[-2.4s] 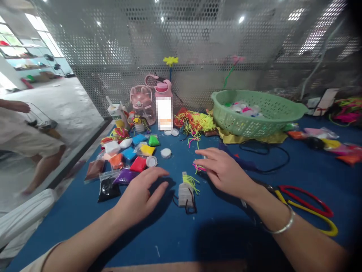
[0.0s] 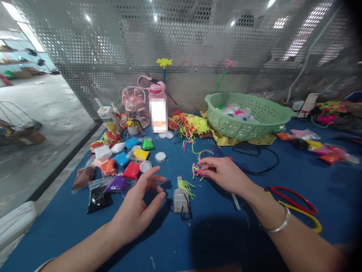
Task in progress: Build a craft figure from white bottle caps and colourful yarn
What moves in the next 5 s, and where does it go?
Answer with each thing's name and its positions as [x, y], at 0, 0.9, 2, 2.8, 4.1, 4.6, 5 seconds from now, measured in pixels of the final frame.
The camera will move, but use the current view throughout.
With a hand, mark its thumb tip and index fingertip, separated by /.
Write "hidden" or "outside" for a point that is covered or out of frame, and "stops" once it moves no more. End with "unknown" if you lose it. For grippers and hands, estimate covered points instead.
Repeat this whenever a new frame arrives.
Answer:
small bunch of pink and yellow yarn pieces: [197, 172] [195, 170] [198, 172] [196, 179] hidden [194, 163] [194, 163]
short yellow yarn strand: hidden [196, 153] [187, 163] [185, 173] [180, 163] [181, 166] [185, 173]
left hand: [161, 192]/[159, 169] [197, 159]/[195, 156] [186, 155]/[183, 147] [187, 170]/[183, 170] [177, 154]/[174, 158] [181, 161]/[178, 163] [185, 172]/[184, 171]
right hand: [204, 169]/[197, 168] [198, 166]/[193, 168] [197, 167]/[192, 162] [186, 172]/[186, 165] [196, 173]/[181, 159] [204, 157]/[194, 149] [187, 175]/[185, 173]

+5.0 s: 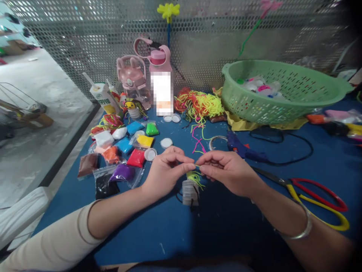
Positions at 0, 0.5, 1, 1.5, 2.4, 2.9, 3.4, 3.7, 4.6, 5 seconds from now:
white bottle-cap figure with yarn: [191, 191] [191, 191] [191, 191] [191, 191] [191, 191] [191, 190] [195, 189] [195, 187] [183, 185] [188, 178]
short yellow yarn strand: [196, 165] [192, 169] [191, 171] [191, 172] [193, 171] [193, 171] hidden hidden hidden hidden
left hand: [196, 165]/[194, 164] [180, 167]/[184, 160] [184, 175]/[190, 167] [184, 176]/[188, 167] [183, 176]/[191, 155] [183, 176]/[191, 155] [187, 180]/[191, 159] [184, 180]/[188, 160] [180, 197]/[183, 180] [178, 176]/[191, 169]
right hand: [198, 168]/[195, 165] [200, 168]/[196, 171] [198, 170]/[195, 172] [197, 171]/[194, 173] [202, 169]/[196, 168] [202, 172]/[198, 175] [203, 181]/[201, 185] [200, 190]/[212, 191] [209, 196]/[224, 200] [216, 207]/[208, 198]

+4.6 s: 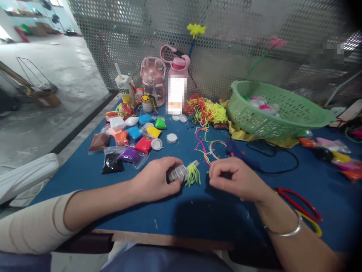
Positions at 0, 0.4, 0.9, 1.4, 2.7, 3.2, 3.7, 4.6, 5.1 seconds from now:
white bottle-cap figure with yarn: [182, 173] [187, 168] [187, 176] [191, 177] [192, 176] [191, 175] [196, 175] [191, 173] [191, 169]
left hand: [180, 181]/[184, 168] [180, 165]/[191, 161] [188, 172]/[194, 169] [192, 181]/[198, 167] [190, 176]/[197, 165] [184, 180]/[199, 165] [185, 176]/[198, 162] [187, 178]/[195, 169] [188, 170]/[196, 162]
right hand: [206, 181]/[217, 186] [209, 195]/[203, 187] [204, 202]/[211, 199] [198, 193]/[200, 195] [197, 181]/[201, 189] [205, 179]/[214, 193] [223, 160]/[221, 155] [274, 135]/[281, 129] [220, 164]/[217, 166]

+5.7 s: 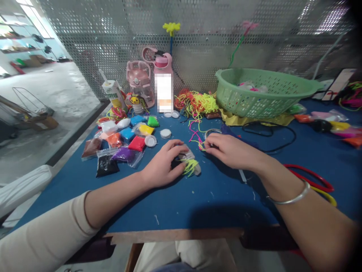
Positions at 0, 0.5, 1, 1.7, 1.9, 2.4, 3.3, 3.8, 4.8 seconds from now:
white bottle-cap figure with yarn: [189, 162] [185, 164] [191, 183] stops
short yellow yarn strand: hidden hidden hidden hidden [191, 131] [195, 140] [194, 152] [193, 159] [195, 161]
left hand: [184, 164]/[190, 151] [185, 178]/[183, 157] [196, 203]/[186, 191] [195, 139]/[193, 147] [186, 130]/[186, 137] [190, 140]/[191, 142] [193, 159]/[198, 155] [176, 159]/[182, 151] [184, 167]/[190, 162]
right hand: [206, 148]/[209, 153] [209, 134]/[209, 125] [198, 143]/[197, 145] [197, 142]/[195, 145] [201, 138]/[199, 142] [201, 141]/[195, 120] [198, 157]/[194, 159] [201, 158]/[198, 165] [202, 162]/[200, 163]

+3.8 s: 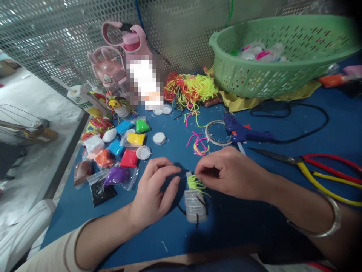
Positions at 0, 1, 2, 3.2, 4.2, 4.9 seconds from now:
blue hot glue gun: [243, 131] [243, 131] [243, 131] [243, 131] [242, 131] [236, 131]
left hand: [173, 179]/[179, 171] [185, 185]/[190, 180] [185, 186]/[190, 182] [171, 156]/[169, 155] [164, 163]/[168, 151] [195, 140]/[196, 140]
right hand: [202, 174]/[200, 183] [204, 176]/[203, 179] [193, 181]/[201, 184] [255, 114]/[245, 116] [255, 139]/[245, 120] [247, 139]/[235, 129]

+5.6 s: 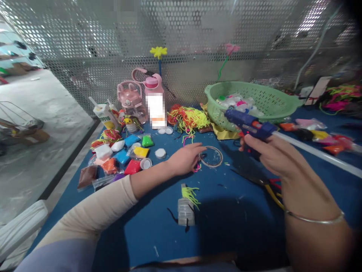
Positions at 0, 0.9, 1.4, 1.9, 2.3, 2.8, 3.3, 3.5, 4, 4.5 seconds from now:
blue hot glue gun: [250, 127] [212, 169] [213, 170] [212, 169] [212, 169] [211, 166] [240, 143] [238, 144] [219, 156] [218, 152]
left hand: [199, 157]/[207, 151] [184, 230]/[186, 206] [182, 226]/[187, 210] [182, 226]/[187, 210] [183, 226]/[187, 209] [183, 225]/[188, 210] [180, 228]/[181, 200] [169, 201]/[173, 192] [172, 175]/[176, 168] [184, 164]/[180, 165]
right hand: [243, 135]/[240, 138] [218, 175]/[213, 178] [218, 174]/[217, 181] unknown

